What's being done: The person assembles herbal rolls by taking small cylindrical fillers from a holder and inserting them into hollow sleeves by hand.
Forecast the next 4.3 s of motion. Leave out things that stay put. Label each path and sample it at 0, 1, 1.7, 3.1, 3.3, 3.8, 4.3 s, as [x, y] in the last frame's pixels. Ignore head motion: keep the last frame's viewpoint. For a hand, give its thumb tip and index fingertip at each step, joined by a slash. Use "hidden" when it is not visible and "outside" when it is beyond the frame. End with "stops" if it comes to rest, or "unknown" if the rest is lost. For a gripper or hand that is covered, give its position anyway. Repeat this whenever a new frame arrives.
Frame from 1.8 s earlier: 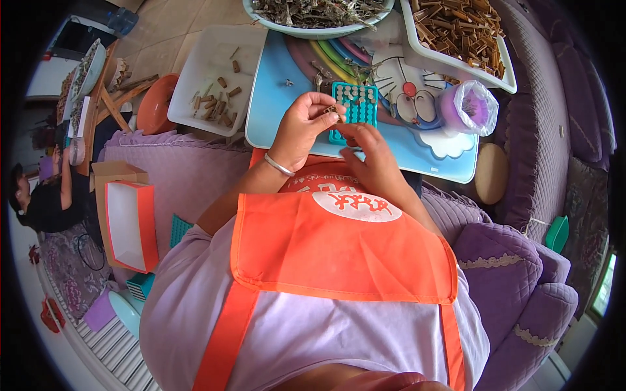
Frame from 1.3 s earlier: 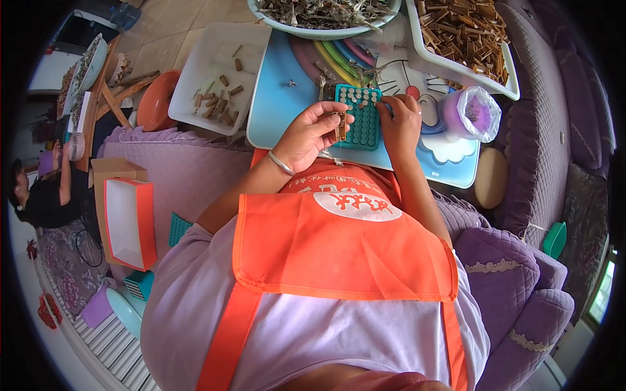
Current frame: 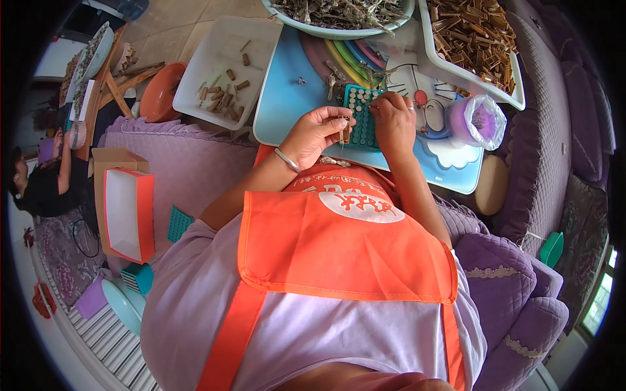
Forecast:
brown sleeve piece: [344, 132] [341, 135] [347, 129] [353, 143] [341, 119] [358, 118] [375, 112]
left hand: [342, 121]/[348, 114] [343, 124]/[350, 120] [344, 119]/[350, 113] [353, 133]/[357, 124] [337, 106]/[343, 99] [349, 104]/[358, 97] [369, 100]/[372, 91]
right hand: [375, 109]/[375, 105] [372, 108]/[371, 101] [361, 112]/[363, 106] [365, 136]/[376, 129] [450, 111]/[457, 109] [484, 86]/[486, 78] [387, 116]/[394, 96]

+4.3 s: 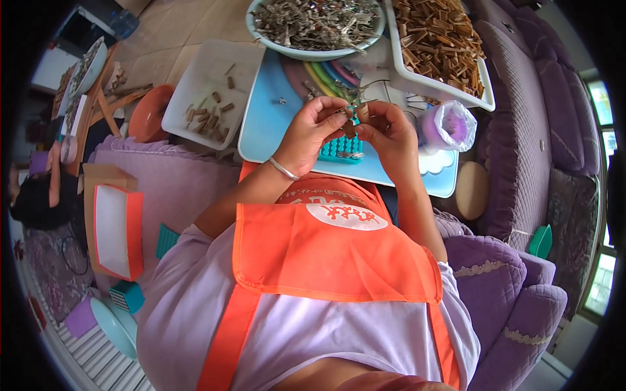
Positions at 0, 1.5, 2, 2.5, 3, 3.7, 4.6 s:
brown sleeve piece: [348, 125] [348, 135] [355, 151] [354, 152] [350, 156] stops
brown sleeve half: [363, 113] [352, 136] [356, 152] [355, 153] [352, 157] stops
left hand: [342, 114]/[345, 106] [347, 145]/[353, 125] [351, 151]/[354, 139] [349, 141]/[360, 135] [347, 146]/[357, 140] [345, 145]/[355, 141] [343, 147]/[352, 142]
right hand: [359, 128]/[365, 109] [351, 146]/[358, 120] [355, 168]/[364, 151] [410, 195]/[417, 184] [408, 195]/[414, 188] [414, 188]/[418, 185] [422, 186]/[427, 180]

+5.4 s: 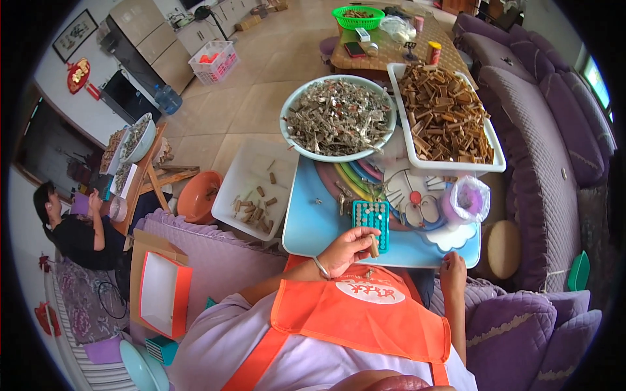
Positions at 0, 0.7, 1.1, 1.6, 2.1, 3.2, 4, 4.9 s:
brown sleeve piece: [374, 246] [373, 248] [362, 223] [351, 218] [354, 225] [355, 242] [359, 255] [363, 260]
brown sleeve half: [375, 246] [374, 248] [363, 223] [351, 218] [355, 225] [356, 242] [360, 255] [364, 260]
left hand: [369, 238]/[377, 234] [370, 240]/[378, 235] [356, 214]/[365, 205] [343, 206]/[356, 200] [351, 213]/[359, 208] [356, 233]/[361, 230] [358, 247]/[363, 241] [363, 249]/[366, 243]
right hand: [446, 262]/[448, 259] [444, 268]/[443, 268] [402, 226]/[401, 224] [369, 208]/[370, 193] [366, 218]/[366, 205] [367, 241]/[368, 236] [371, 249]/[372, 245] [374, 254]/[377, 250]

